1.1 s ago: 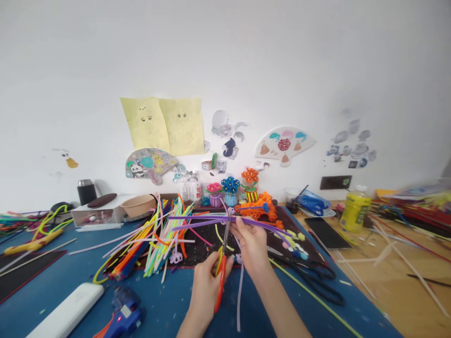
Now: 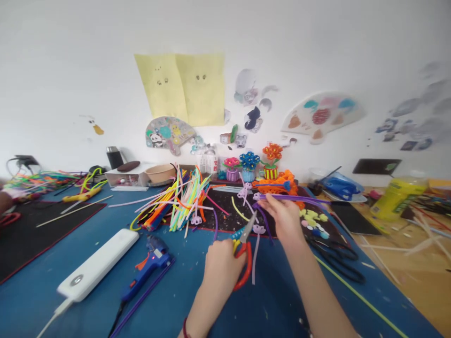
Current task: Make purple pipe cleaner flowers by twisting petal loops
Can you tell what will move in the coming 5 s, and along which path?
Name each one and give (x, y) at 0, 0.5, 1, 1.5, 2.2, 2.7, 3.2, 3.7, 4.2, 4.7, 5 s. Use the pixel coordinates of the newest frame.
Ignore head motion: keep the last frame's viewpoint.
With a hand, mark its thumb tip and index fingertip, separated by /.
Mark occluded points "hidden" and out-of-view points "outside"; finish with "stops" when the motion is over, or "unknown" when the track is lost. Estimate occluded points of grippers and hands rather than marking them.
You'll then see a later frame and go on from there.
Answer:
scissors with red and yellow handles: (242, 248) (235, 261) stops
bundle of purple pipe cleaners: (289, 198) (283, 198) (260, 199) (249, 211) (247, 212) (247, 214) (247, 215) (246, 217) stops
short purple pipe cleaner piece: (144, 298) (144, 298) (201, 271) (242, 212) hidden hidden hidden hidden hidden hidden hidden
left hand: (244, 248)/(239, 257) (168, 289)/(170, 287) (191, 275)/(195, 284) (246, 206)/(242, 212) (248, 211)/(244, 215) (249, 211)/(245, 215) (250, 212)/(245, 215) (253, 215)/(247, 220) (248, 212)/(240, 221) stops
right hand: (265, 193)/(268, 196) (256, 199)/(260, 201) (240, 215)/(243, 219) (240, 234)/(243, 236) (240, 237)/(244, 238) (240, 236)/(242, 235) (241, 235)/(241, 234) (240, 241)/(245, 243) (240, 228)/(244, 234) (239, 227)/(248, 237) (240, 225)/(245, 233)

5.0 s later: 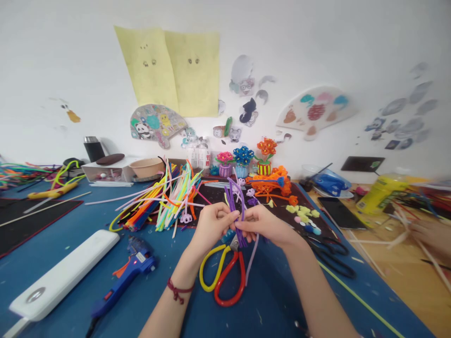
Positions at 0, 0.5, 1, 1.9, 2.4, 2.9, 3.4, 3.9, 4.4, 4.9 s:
bundle of purple pipe cleaners: (236, 216) (236, 215) (242, 207) (236, 207) (236, 208) (231, 216) (223, 210) (231, 221) (231, 223) (229, 219)
left hand: (242, 212)/(232, 221) (241, 212)/(233, 222) (207, 205)/(205, 212) (234, 215)/(232, 217) (237, 216)/(233, 217) unknown
right hand: (232, 225)/(238, 234) (232, 225)/(236, 233) (236, 213)/(244, 223) (232, 216)/(237, 222) (232, 214)/(234, 219) (229, 227)/(236, 237) (245, 214)/(245, 229) (227, 231)/(233, 244) (228, 230)/(228, 244) (232, 214)/(233, 220)

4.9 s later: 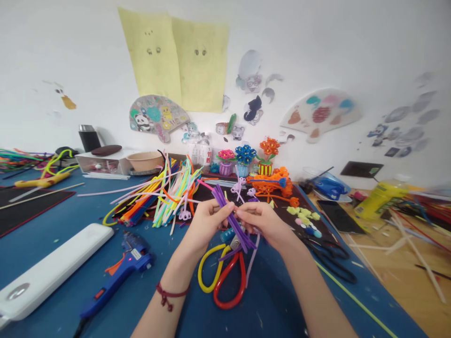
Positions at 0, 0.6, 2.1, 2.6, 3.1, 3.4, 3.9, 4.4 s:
left hand: (237, 204)/(234, 214) (235, 202)/(234, 213) (228, 196)/(227, 219) (228, 198)/(225, 221) (227, 198)/(224, 221) (237, 205)/(229, 223) (237, 207)/(231, 227) (240, 207)/(233, 216)
right hand: (235, 212)/(234, 219) (231, 210)/(226, 231) (236, 241)/(239, 254) (237, 249)/(241, 261) (239, 251)/(241, 262) (239, 247)/(241, 259) (240, 250)/(242, 260) (241, 242)/(240, 252)

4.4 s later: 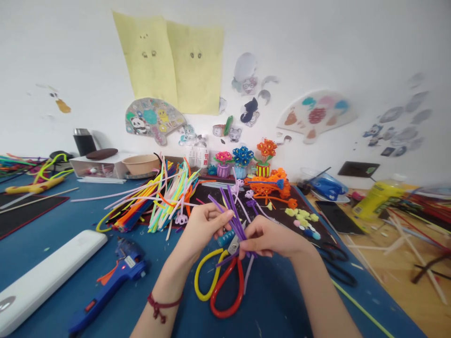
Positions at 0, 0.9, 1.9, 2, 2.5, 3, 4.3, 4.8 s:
bundle of purple pipe cleaners: (234, 222) (262, 197) (237, 217) (238, 219) (238, 223) (239, 225) (237, 231) (221, 218)
left hand: (237, 211)/(230, 221) (242, 244)/(242, 242) (235, 210)/(229, 216) (237, 210)/(231, 217) (230, 205)/(220, 216) (225, 204)/(217, 212) (239, 212)/(230, 223) (222, 201)/(214, 213)
right hand: (238, 248)/(238, 258) (255, 198)/(252, 207) (232, 227)/(236, 238) (232, 228)/(235, 238) (233, 234)/(237, 249) (235, 238)/(240, 256) (239, 250)/(250, 269) (237, 234)/(246, 258)

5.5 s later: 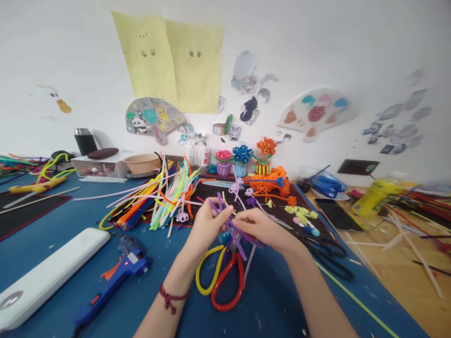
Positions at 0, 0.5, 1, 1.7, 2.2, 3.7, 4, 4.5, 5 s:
bundle of purple pipe cleaners: (230, 223) (227, 225) (230, 223) (228, 223) (230, 223) (230, 222) (224, 215) (225, 210) (225, 210)
left hand: (234, 205)/(225, 204) (233, 208)/(226, 216) (233, 206)/(229, 218) (231, 206)/(227, 220) (232, 207)/(227, 212) (234, 207)/(231, 212) (230, 204)/(225, 210) (229, 206)/(225, 208) (228, 205)/(221, 207)
right hand: (229, 221)/(240, 236) (226, 224)/(233, 239) (227, 215)/(236, 234) (227, 220)/(226, 230) (227, 220)/(230, 228) (229, 217)/(228, 228) (224, 222)/(227, 231) (228, 216)/(228, 227) (226, 216)/(223, 228)

